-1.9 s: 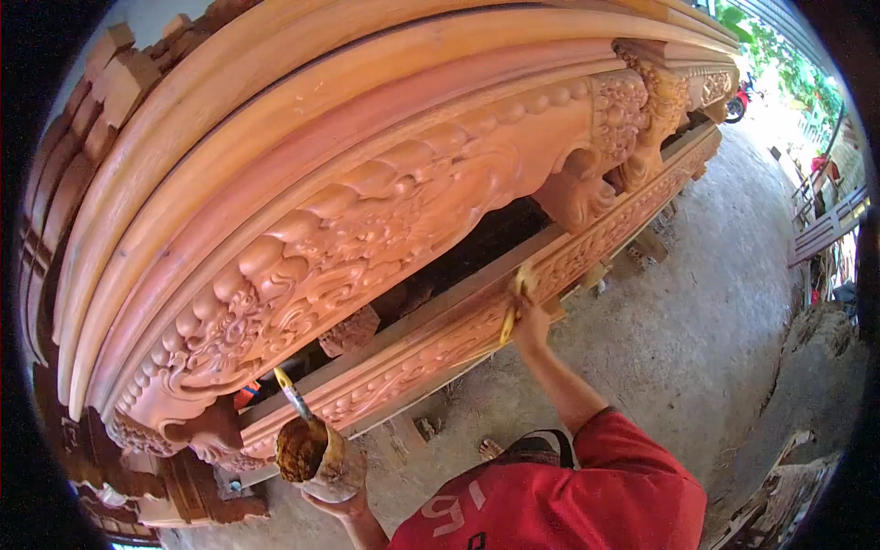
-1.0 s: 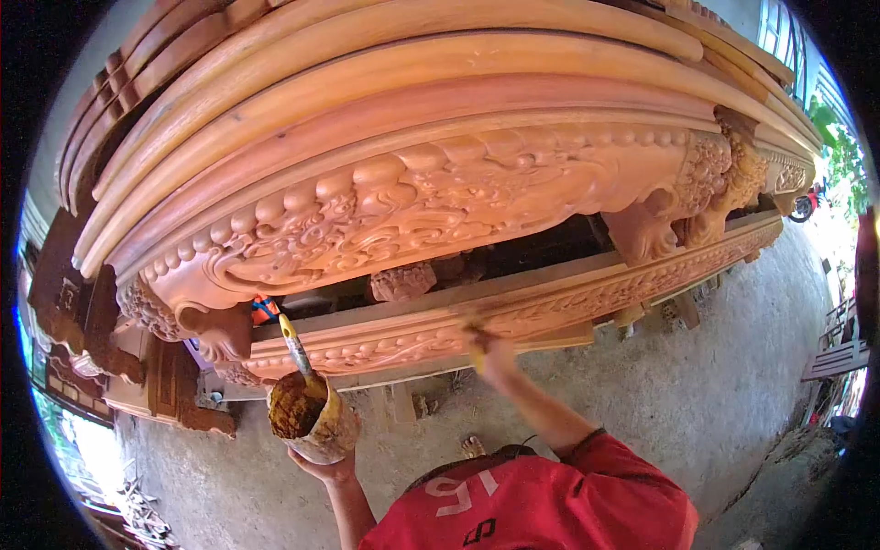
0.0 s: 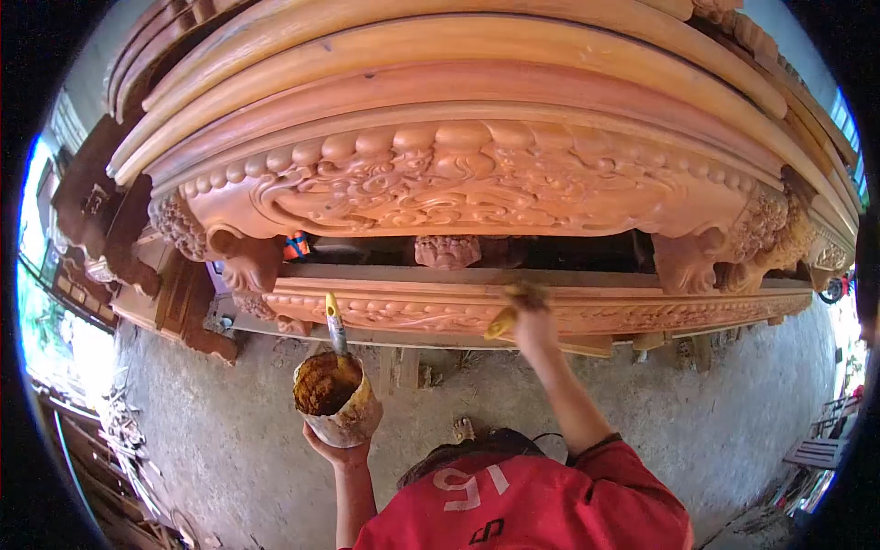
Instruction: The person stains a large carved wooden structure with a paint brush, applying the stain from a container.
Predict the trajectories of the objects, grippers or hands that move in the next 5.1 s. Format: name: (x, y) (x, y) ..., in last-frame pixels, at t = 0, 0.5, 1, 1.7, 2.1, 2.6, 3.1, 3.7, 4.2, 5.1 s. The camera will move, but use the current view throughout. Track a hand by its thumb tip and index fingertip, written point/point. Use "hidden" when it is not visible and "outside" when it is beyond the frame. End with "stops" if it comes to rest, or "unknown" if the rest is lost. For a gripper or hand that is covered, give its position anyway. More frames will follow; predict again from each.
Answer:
wide yellow-handled paint brush: (512, 312) (651, 282) (439, 310) (408, 303) (342, 265) (357, 264) (313, 264) (518, 333) (331, 320) (402, 336)
round stain container: (335, 397) (332, 433) (271, 410) (214, 361) (218, 364) (213, 370) (213, 393) (221, 368) (226, 375) (240, 362)
small brush with labeled yellow handle: (337, 331) (325, 363) (274, 349) (217, 311) (222, 316) (215, 320) (211, 345) (227, 317) (233, 325) (250, 312)
left hand: (301, 422)/(320, 390) (299, 463)/(313, 427) (240, 432)/(255, 402) (193, 377)/(206, 356) (194, 380)/(209, 357) (190, 387)/(204, 364) (194, 411)/(204, 386) (198, 382)/(213, 361) (199, 390)/(217, 367) (211, 376)/(232, 355)
right hand: (518, 307)/(514, 293) (644, 274)/(648, 275) (451, 302)/(438, 286) (403, 296)/(412, 284) (336, 261)/(348, 259) (354, 268)/(355, 256) (303, 261)/(314, 262) (505, 325)/(516, 319) (332, 322)/(331, 304) (395, 339)/(397, 329)

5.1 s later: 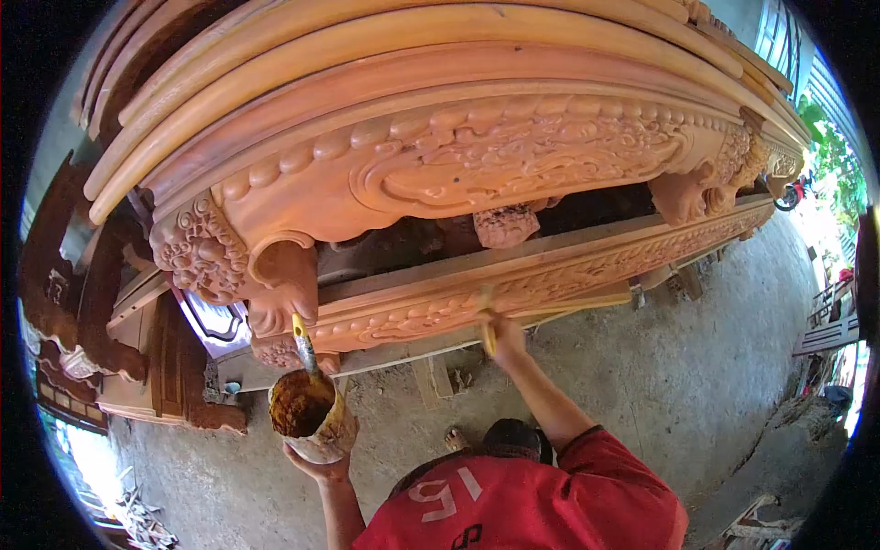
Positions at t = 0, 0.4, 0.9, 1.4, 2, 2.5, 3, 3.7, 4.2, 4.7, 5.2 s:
wide yellow-handled paint brush: (487, 322) (544, 296) (479, 320) (563, 282) (469, 304) (567, 250) (475, 260) (503, 238) (527, 222) (519, 277) (430, 318)
round stain container: (312, 414) (331, 407) (333, 417) (327, 434) (332, 428) (313, 420) (297, 409) (300, 425) (297, 443) (300, 444) (304, 438)
small brush with labeled yellow handle: (307, 351) (334, 340) (337, 349) (327, 370) (337, 366) (310, 356) (293, 340) (292, 361) (285, 379) (288, 380) (293, 374)
left hand: (282, 444)/(297, 410) (294, 431)/(310, 397) (300, 438)/(313, 408) (297, 456)/(311, 426) (300, 449)/(314, 420) (283, 445)/(297, 411) (270, 436)/(279, 404) (271, 455)/(281, 420) (272, 472)/(280, 437) (276, 471)/(284, 439) (280, 466)/(289, 433)
right hand: (482, 327)/(479, 317) (542, 294)/(544, 287) (481, 320)/(475, 304) (561, 282)/(559, 273) (468, 302)/(459, 295) (571, 243)/(572, 236) (479, 265)/(476, 254) (504, 227)/(497, 217) (522, 219)/(524, 214) (512, 276)/(509, 274) (427, 323)/(426, 311)

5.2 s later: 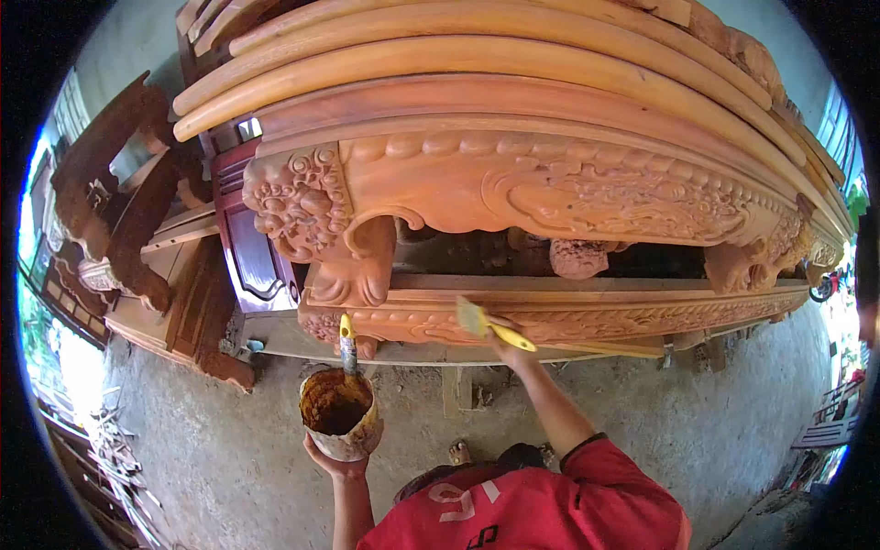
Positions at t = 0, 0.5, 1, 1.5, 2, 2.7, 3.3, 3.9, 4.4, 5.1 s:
wide yellow-handled paint brush: (494, 327) (623, 333) (478, 342) (613, 345) (479, 346) (648, 332) (628, 323) (608, 333) (622, 327) (474, 326)
round stain container: (341, 412) (338, 414) (340, 418) (336, 413) (337, 426) (373, 404) (429, 415) (471, 412) (421, 406) (373, 373)
small brush with labeled yellow handle: (348, 348) (346, 356) (348, 364) (342, 354) (351, 374) (389, 358) (441, 358) (484, 348) (450, 357) (401, 328)
left hand: (307, 434)/(325, 405) (298, 430)/(321, 396) (300, 428)/(328, 396) (297, 429)/(322, 393) (299, 435)/(323, 404) (336, 407)/(365, 380) (393, 417)/(421, 387) (439, 419)/(465, 388) (384, 406)/(421, 382) (336, 373)/(374, 353)
right hand: (490, 331)/(490, 320) (613, 332)/(617, 326) (480, 346)/(477, 333) (612, 344)/(614, 337) (477, 345)/(480, 340) (644, 329)/(648, 322) (623, 327)/(625, 323) (603, 337)/(605, 323) (617, 321)/(619, 316) (471, 335)/(472, 325)

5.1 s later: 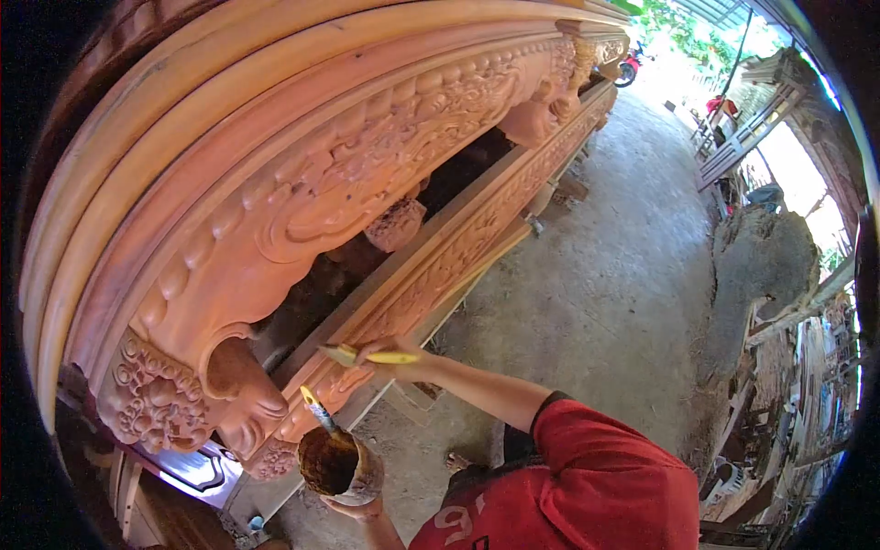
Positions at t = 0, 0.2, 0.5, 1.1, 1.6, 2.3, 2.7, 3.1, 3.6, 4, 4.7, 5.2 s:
wide yellow-handled paint brush: (366, 356) (409, 307) (438, 276) (399, 322) (419, 394) (442, 302) (337, 357) (402, 283) (366, 329) (330, 368) (418, 314) (384, 340)
round stain container: (340, 466) (345, 458) (345, 450) (337, 448) (381, 429) (382, 469) (362, 494) (351, 508) (348, 514) (343, 510) (353, 483) (373, 482)
small brush with labeled yellow handle: (319, 412) (328, 402) (332, 395) (324, 391) (403, 366) (390, 412) (352, 437) (335, 452) (330, 460) (326, 456) (348, 427) (373, 427)
left hand: (318, 494)/(323, 451) (321, 487)/(326, 446) (321, 476)/(331, 437) (312, 472)/(320, 435) (339, 450)/(356, 418) (349, 492)/(360, 464) (339, 521)/(342, 490) (330, 535)/(331, 503) (328, 544)/(328, 512) (324, 537)/(324, 505) (325, 509)/(333, 473) (341, 505)/(352, 473)
right hand: (370, 365)/(363, 357) (403, 314)/(399, 306) (439, 288)/(434, 277) (397, 321)/(394, 311) (415, 404)/(411, 395) (432, 312)/(429, 297) (333, 364)/(331, 352) (406, 275)/(405, 270) (368, 337)/(355, 327) (328, 374)/(326, 368) (415, 322)/(415, 310) (388, 341)/(382, 334)

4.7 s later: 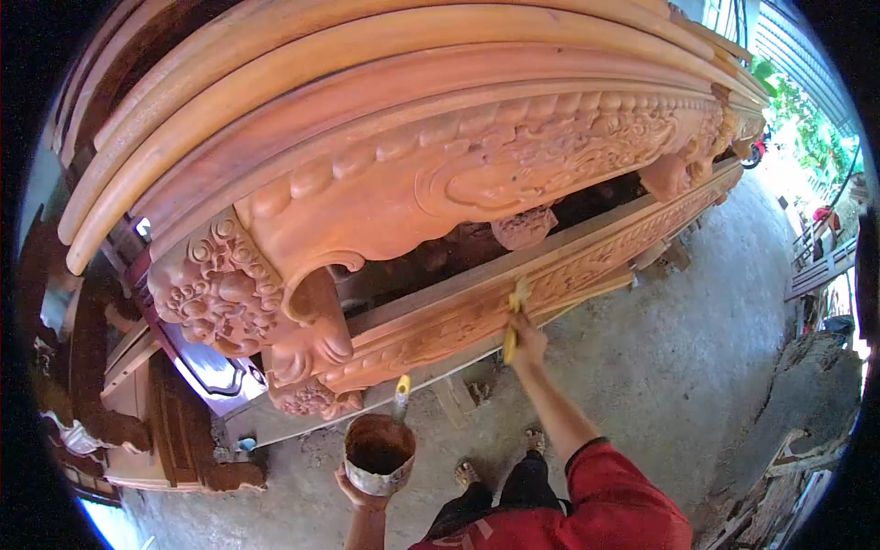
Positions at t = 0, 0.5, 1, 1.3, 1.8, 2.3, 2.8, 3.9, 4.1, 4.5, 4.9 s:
wide yellow-handled paint brush: (514, 319) (475, 330) (549, 311) (441, 387) (602, 315) (527, 357) (518, 361) (544, 339) (496, 356) (488, 344) (517, 329)
round stain container: (380, 454) (398, 460) (406, 450) (404, 444) (419, 434) (419, 436) (431, 435) (422, 431) (423, 432) (390, 441) (398, 431)
small brush with labeled yellow handle: (401, 399) (425, 408) (425, 404) (413, 401) (431, 395) (429, 396) (443, 396) (430, 389) (423, 391) (368, 400) (382, 387)
left hand: (338, 467)/(363, 436) (356, 470)/(381, 444) (370, 460)/(391, 435) (372, 456)/(387, 427) (389, 444)/(406, 420) (391, 442)/(408, 420) (399, 442)/(417, 422) (410, 432)/(422, 413) (413, 432)/(426, 412) (381, 439)/(394, 418) (382, 436)/(392, 413)
right hand: (509, 325)/(514, 314) (479, 334)/(475, 324) (543, 317)/(545, 307) (448, 388)/(445, 383) (599, 315)/(597, 309) (525, 358)/(529, 355) (524, 361)/(524, 358) (541, 343)/(547, 334) (494, 363)/(500, 348) (492, 350)/(493, 342) (509, 329)/(516, 321)

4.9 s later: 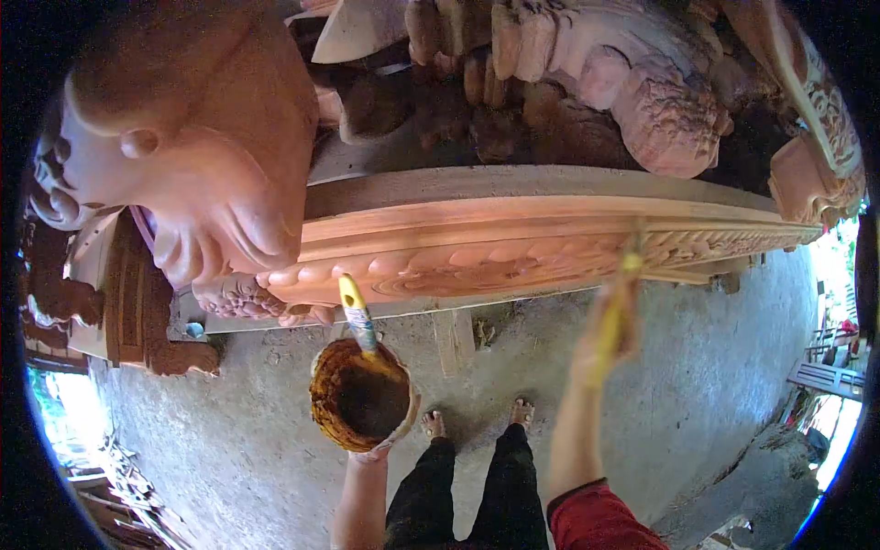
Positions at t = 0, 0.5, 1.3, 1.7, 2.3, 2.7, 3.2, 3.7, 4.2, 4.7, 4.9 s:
wide yellow-handled paint brush: (620, 302) (512, 351) (425, 418) (536, 325) (560, 266) (716, 286) (318, 345) (523, 334) (259, 375) (309, 327) (320, 356)
round stain container: (363, 395) (356, 400) (374, 418) (358, 412) (353, 425) (381, 453) (312, 488) (239, 495) (249, 488) stops
small brush with labeled yellow handle: (359, 316) (363, 328) (425, 359) (383, 349) (357, 362) (379, 392) (306, 442) (240, 468) (244, 451) (247, 462) (249, 454)
left hand: (335, 398)/(363, 360) (302, 416)/(322, 383) (326, 427)/(346, 376) (304, 426)/(326, 403) (311, 444)/(332, 412) (338, 476)/(360, 433) (290, 474)/(299, 446) (224, 475)/(227, 441) (235, 473)/(243, 443) (232, 477)/(239, 444) (235, 468)/(242, 437)
right hand: (608, 296)/(621, 287) (530, 360)/(539, 339) (431, 420)/(430, 405) (529, 315)/(546, 289) (583, 274)/(582, 243) (709, 273)/(727, 260) (312, 351)/(313, 332) (515, 336)/(532, 314) (253, 370)/(246, 362) (303, 346)/(305, 325) (312, 362)/(317, 338)

